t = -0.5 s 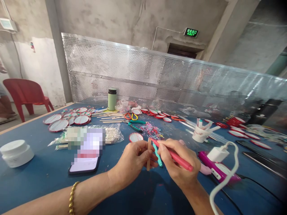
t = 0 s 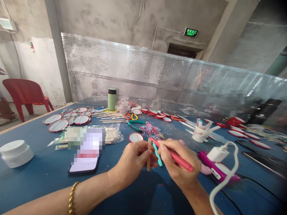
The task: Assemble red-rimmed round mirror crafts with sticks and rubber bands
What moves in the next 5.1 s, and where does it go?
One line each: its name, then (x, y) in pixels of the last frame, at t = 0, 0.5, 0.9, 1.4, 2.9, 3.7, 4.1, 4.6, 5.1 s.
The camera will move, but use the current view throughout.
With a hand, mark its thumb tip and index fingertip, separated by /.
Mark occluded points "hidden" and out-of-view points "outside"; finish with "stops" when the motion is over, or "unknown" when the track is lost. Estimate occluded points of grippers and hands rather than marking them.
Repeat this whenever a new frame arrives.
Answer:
flat wooden craft stick: (149, 154) (149, 154) (149, 154) (148, 154) (143, 175) (142, 176) stops
coral-pink marker pen: (172, 154) (172, 154) (171, 155) (171, 154) (177, 175) (172, 182) (168, 185) stops
left hand: (157, 149)/(156, 156) (157, 150)/(156, 156) (157, 151)/(158, 155) (157, 150)/(157, 156) (150, 172)/(147, 173) (148, 172)/(149, 176) (148, 173)/(148, 183) stops
right hand: (163, 144)/(158, 145) (163, 144)/(158, 145) (162, 145)/(158, 147) (163, 145)/(158, 146) (166, 171)/(162, 162) (162, 176)/(157, 170) (160, 177)/(154, 174) stops

